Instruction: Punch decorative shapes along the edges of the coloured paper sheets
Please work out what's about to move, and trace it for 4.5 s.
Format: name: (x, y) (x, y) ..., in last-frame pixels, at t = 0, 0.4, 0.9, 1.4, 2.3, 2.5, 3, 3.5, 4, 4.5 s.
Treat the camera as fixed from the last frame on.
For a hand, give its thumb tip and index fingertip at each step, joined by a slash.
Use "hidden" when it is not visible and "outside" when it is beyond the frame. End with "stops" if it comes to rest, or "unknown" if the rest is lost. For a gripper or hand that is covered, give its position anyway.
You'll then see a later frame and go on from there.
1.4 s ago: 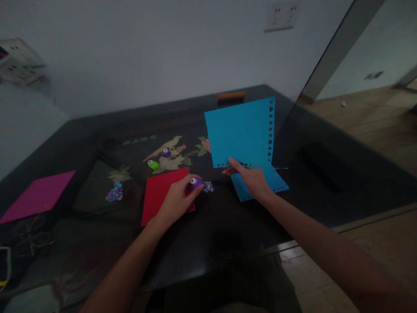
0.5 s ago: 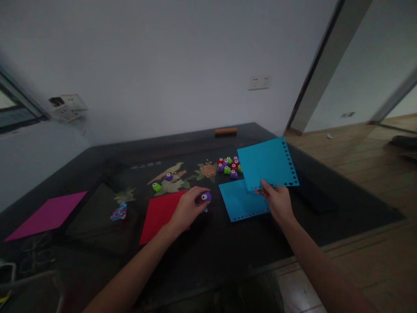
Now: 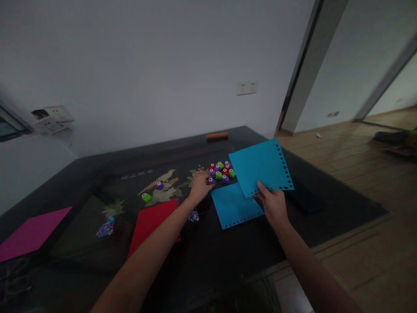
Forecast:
blue paper sheet with punched edges: (261, 168) (261, 167) (238, 177) (225, 185) (239, 193) (238, 197) (236, 200) (236, 203) stops
left hand: (213, 184)/(214, 180) (215, 182)/(214, 177) (219, 196)/(222, 199) (214, 203)/(214, 210) (209, 206)/(213, 205) (212, 210)/(215, 203) (220, 216)/(220, 204) (220, 217)/(221, 205) (210, 203)/(213, 195) (210, 202)/(213, 197)
right hand: (257, 182)/(261, 179) (257, 181)/(260, 181) (238, 191)/(241, 185) (242, 188)/(244, 185) (252, 191)/(254, 186) (251, 193)/(253, 188) (249, 195)/(250, 190) (249, 195)/(251, 190) (254, 190)/(254, 189) (252, 192)/(252, 191)

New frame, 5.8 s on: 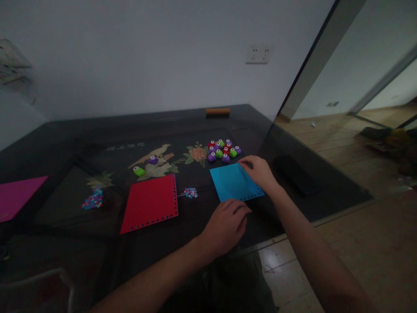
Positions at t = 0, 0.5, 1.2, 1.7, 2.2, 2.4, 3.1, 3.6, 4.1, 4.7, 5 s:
red paper sheet with punched edges: (150, 202) (150, 202) (150, 202) (150, 202) (150, 202) (150, 200) (151, 181) (158, 180) (160, 185) (162, 187) (163, 186)
left hand: (243, 217)/(251, 210) (255, 219)/(254, 209) (251, 221)/(256, 210) (138, 184)/(142, 181) (147, 198)/(145, 179) (146, 198)/(145, 179) (137, 179)/(140, 175) (148, 188)/(146, 198) (156, 199)/(151, 206) (157, 206)/(153, 211) (158, 205)/(155, 209)
right hand: (241, 164)/(237, 164) (228, 164)/(224, 165) (229, 165)/(226, 165) (194, 171)/(190, 170) (171, 188)/(171, 177) (171, 184)/(169, 176) (171, 167)/(175, 168) (175, 162)/(179, 164) (175, 165)/(181, 167) stops

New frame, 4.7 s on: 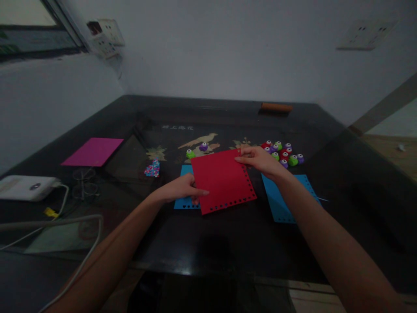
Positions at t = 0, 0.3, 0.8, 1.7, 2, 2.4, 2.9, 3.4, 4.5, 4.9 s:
red paper sheet with punched edges: (222, 180) (223, 178) (221, 177) (225, 187) (224, 189) (223, 189) (225, 188) (220, 166) (228, 155) (229, 156)
green craft punch: (190, 154) (190, 154) (190, 154) (190, 154) (190, 157) (194, 146) (201, 130) (264, 183) (248, 196) (245, 197)
left hand: (210, 195)/(204, 198) (210, 195)/(205, 198) (211, 193)/(204, 197) (215, 201)/(208, 206) (214, 202)/(210, 206) (214, 203)/(211, 205) (216, 201)/(209, 205) (217, 185)/(213, 190) (231, 182)/(229, 185) (231, 186)/(230, 188)
right hand: (234, 159)/(241, 163) (234, 159)/(239, 163) (238, 151)/(239, 157) (198, 140)/(198, 142) (187, 155)/(186, 147) (188, 161)/(188, 152) (201, 138)/(199, 128) (254, 193)/(252, 177) (244, 202)/(244, 191) (242, 205)/(241, 193)

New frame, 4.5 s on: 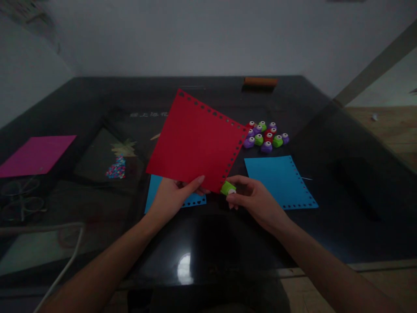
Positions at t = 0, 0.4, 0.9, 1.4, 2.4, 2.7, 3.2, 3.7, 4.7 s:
left hand: (206, 177)/(205, 180) (208, 181)/(207, 182) (207, 182)/(204, 189) (208, 183)/(207, 184) (208, 183)/(208, 188) (208, 184)/(209, 188) (208, 185)/(208, 183) (208, 185)/(208, 184) unknown

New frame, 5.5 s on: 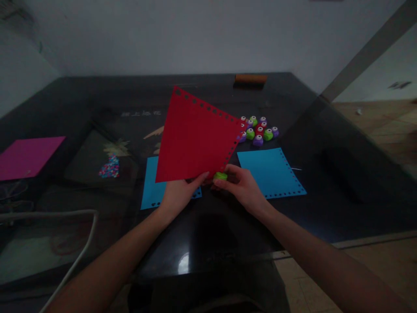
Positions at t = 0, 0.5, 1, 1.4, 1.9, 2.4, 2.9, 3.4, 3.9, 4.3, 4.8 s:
red paper sheet with punched edges: (197, 139) (193, 138) (182, 135) (182, 133) (183, 133) (184, 131) (181, 131) (186, 137) (189, 137) (185, 138) (188, 140)
green craft punch: (220, 177) (217, 175) (223, 170) (222, 168) (219, 170) (220, 171) (229, 167) (236, 166) (245, 152) (242, 129) (233, 134)
left hand: (205, 171)/(205, 169) (202, 169)/(202, 171) (197, 166)/(198, 169) (196, 166)/(197, 171) (195, 166)/(197, 168) (195, 166)/(195, 167) (191, 163)/(190, 169) (194, 164)/(193, 174) stops
right hand: (212, 182)/(214, 175) (212, 182)/(211, 171) (226, 161)/(216, 168) (226, 158)/(217, 167) (222, 166)/(215, 167) (222, 168)/(216, 168) (222, 176)/(223, 161) (227, 173)/(229, 157) (235, 158)/(239, 148) (235, 134)/(235, 128) (230, 137)/(232, 133)

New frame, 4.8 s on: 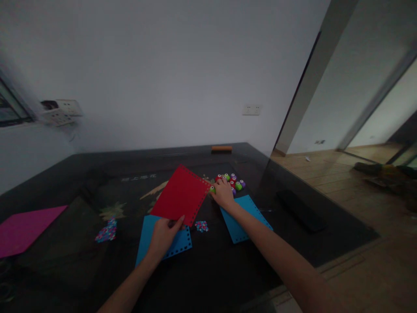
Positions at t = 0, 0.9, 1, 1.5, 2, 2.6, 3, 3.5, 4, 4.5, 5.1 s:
red paper sheet with punched edges: (181, 197) (210, 209) (213, 212) (217, 214) (239, 197) (249, 212) (246, 215) (245, 214) (245, 217) stops
left hand: (185, 216)/(184, 225) (197, 222)/(197, 233) (200, 224)/(200, 236) (203, 227)/(202, 240) (209, 231)/(212, 238) (227, 235)/(233, 223) (230, 239)/(234, 225) (229, 239)/(234, 225) (230, 241)/(234, 228) (229, 239)/(234, 228) (241, 257)/(248, 247)
right hand: (212, 191)/(212, 188) (240, 197)/(233, 202) (238, 199)/(232, 203) (232, 210)/(234, 210) (251, 200)/(253, 197) (261, 211)/(262, 207) (257, 211)/(259, 207) (256, 211)/(258, 207) (257, 209)/(257, 205) (258, 211)/(260, 208) (234, 198)/(232, 199)

